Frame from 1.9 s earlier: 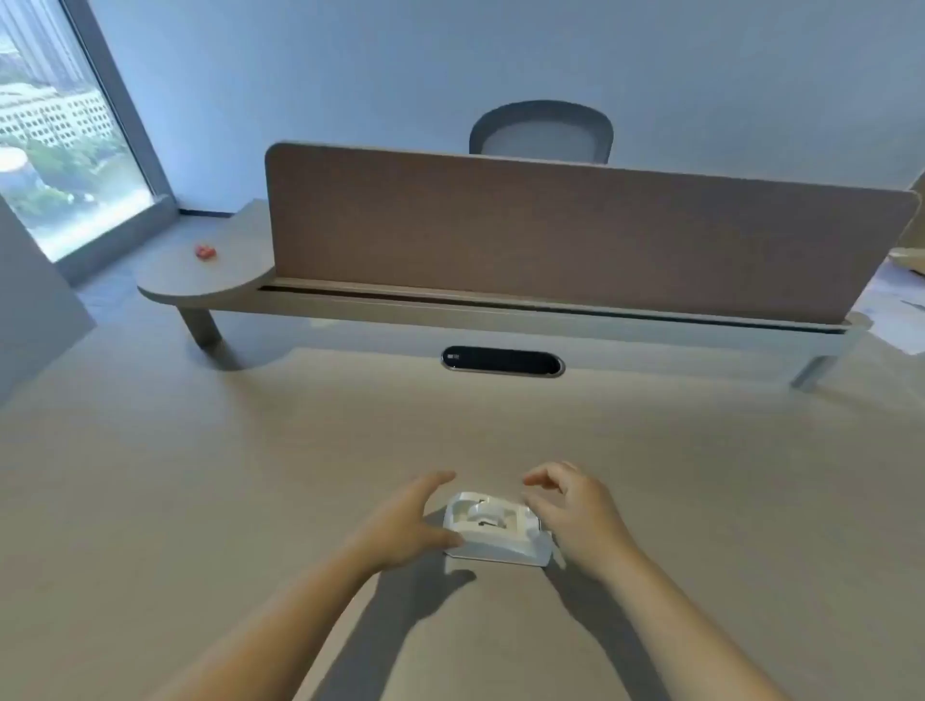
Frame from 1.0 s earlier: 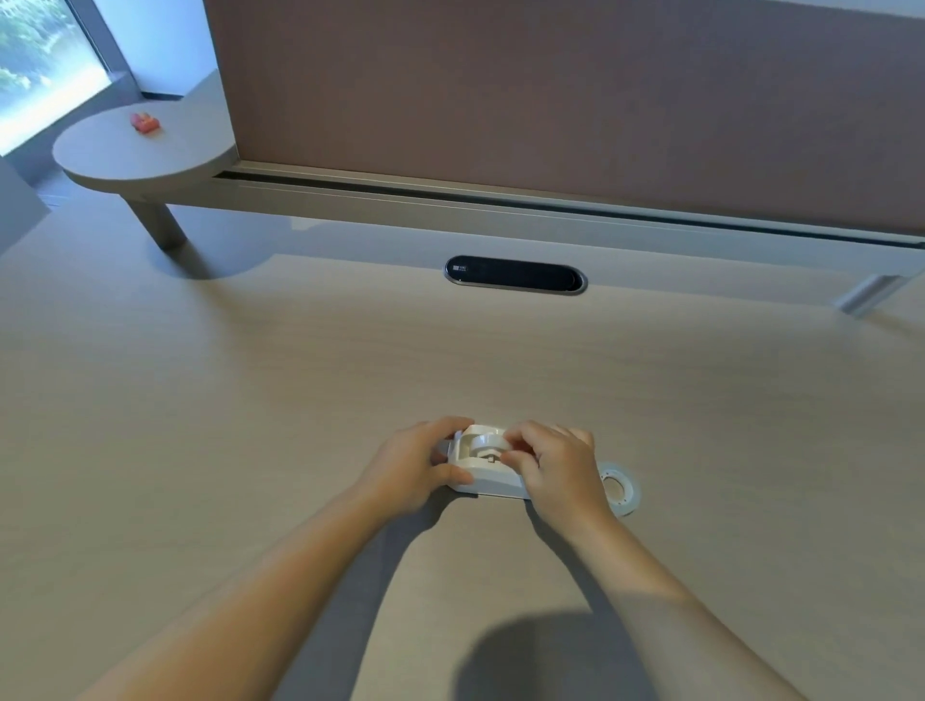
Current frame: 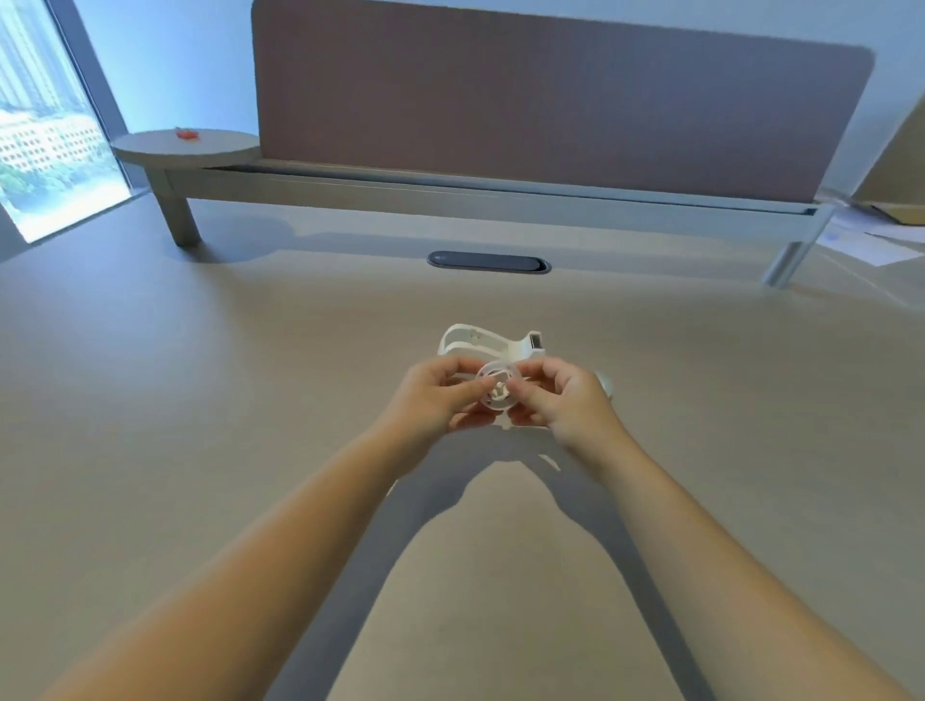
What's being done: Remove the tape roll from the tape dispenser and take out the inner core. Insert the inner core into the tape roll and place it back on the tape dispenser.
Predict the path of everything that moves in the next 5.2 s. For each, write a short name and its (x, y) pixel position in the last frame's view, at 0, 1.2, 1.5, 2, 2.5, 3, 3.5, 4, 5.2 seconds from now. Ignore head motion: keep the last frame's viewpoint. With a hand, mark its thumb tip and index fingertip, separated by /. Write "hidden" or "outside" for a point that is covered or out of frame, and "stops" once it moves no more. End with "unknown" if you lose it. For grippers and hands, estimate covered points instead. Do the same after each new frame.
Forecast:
thin white empty tape roll: (499, 386) (548, 396) (531, 388) (506, 423) stops
small white plastic inner core: (499, 389) (543, 431) (543, 431) (560, 410) (652, 383) (681, 397) (629, 395) (551, 376) (518, 386)
full clear tape roll: (604, 386) (604, 386) (604, 386) (604, 386) (604, 386) (604, 393) (591, 385) (546, 374) (518, 382)
left hand: (503, 377)/(508, 375) (541, 382)/(547, 395) (519, 373)/(528, 388) (493, 398)/(493, 411) (597, 379)/(592, 357) (614, 399)/(593, 368) (611, 395)/(586, 355) (570, 394)/(545, 349) (507, 376)/(518, 375)
right hand: (499, 375)/(500, 377) (575, 370)/(576, 380) (560, 392)/(565, 383) (542, 421)/(540, 404) (633, 386)/(640, 374) (660, 401)/(667, 387) (604, 399)/(617, 385) (536, 393)/(556, 379) (518, 382)/(517, 371)

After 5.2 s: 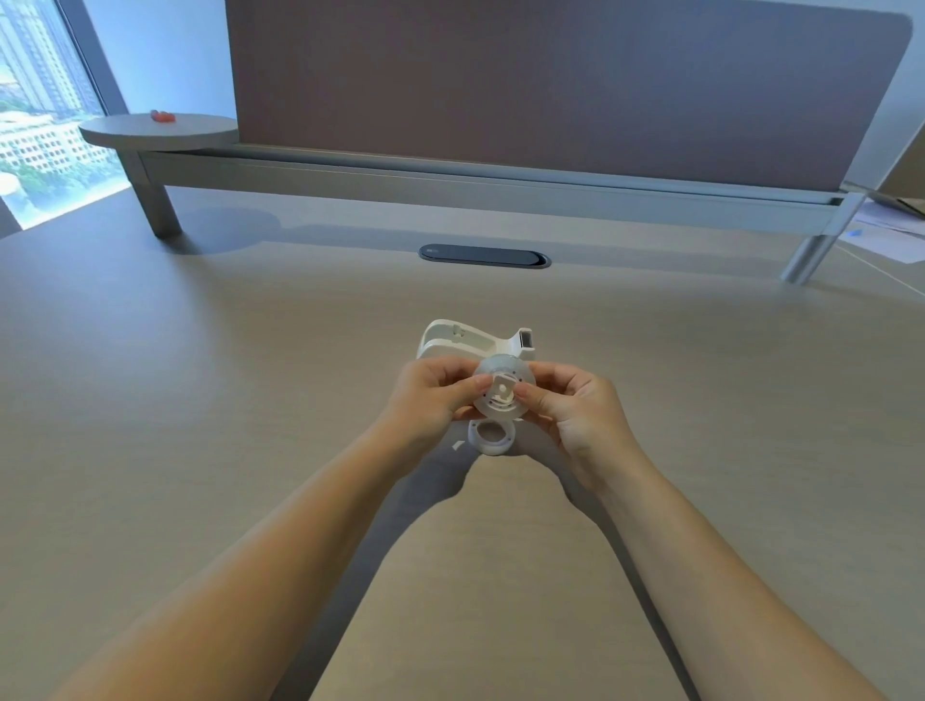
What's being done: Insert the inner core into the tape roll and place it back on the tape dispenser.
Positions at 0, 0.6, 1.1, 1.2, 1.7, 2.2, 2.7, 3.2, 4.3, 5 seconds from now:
small white plastic inner core: (502, 390) (501, 390) (479, 348) (468, 329) (453, 331) (459, 339) stops
full clear tape roll: (503, 386) (502, 387) (480, 339) (469, 319) (454, 318) (459, 329) (464, 331) (469, 332) (459, 334) (459, 334)
left hand: (490, 378)/(505, 377) (487, 379)/(504, 379) (469, 334)/(482, 334) (460, 314)/(472, 304) (445, 316)/(454, 307) (448, 314)/(455, 314) (453, 319)/(459, 320) (453, 313)/(461, 305) (462, 345)/(461, 315) (460, 347)/(461, 318)
right hand: (503, 385)/(501, 372) (502, 386)/(501, 371) (485, 341)/(484, 315) (470, 324)/(481, 306) (460, 324)/(462, 316) (471, 331)/(469, 324) (476, 332)/(473, 324) (482, 319)/(476, 325) (474, 317)/(493, 332) (555, 333)/(573, 344)

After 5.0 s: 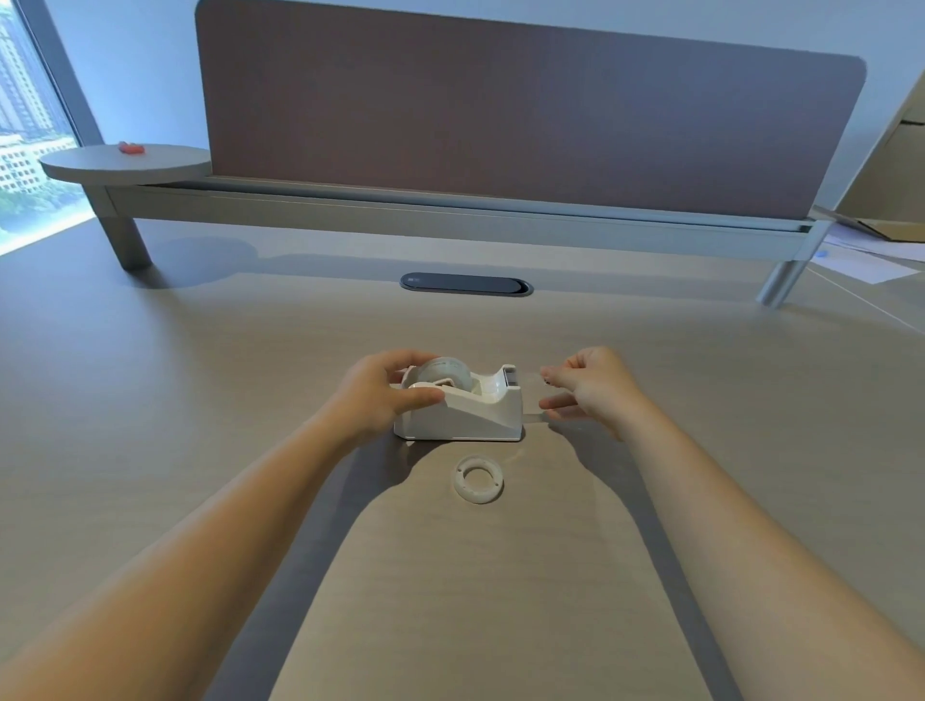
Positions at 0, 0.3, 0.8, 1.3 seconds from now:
right hand: (540, 369)/(558, 381) (528, 379)/(543, 388) (542, 381)/(516, 371) (547, 392)/(515, 376)

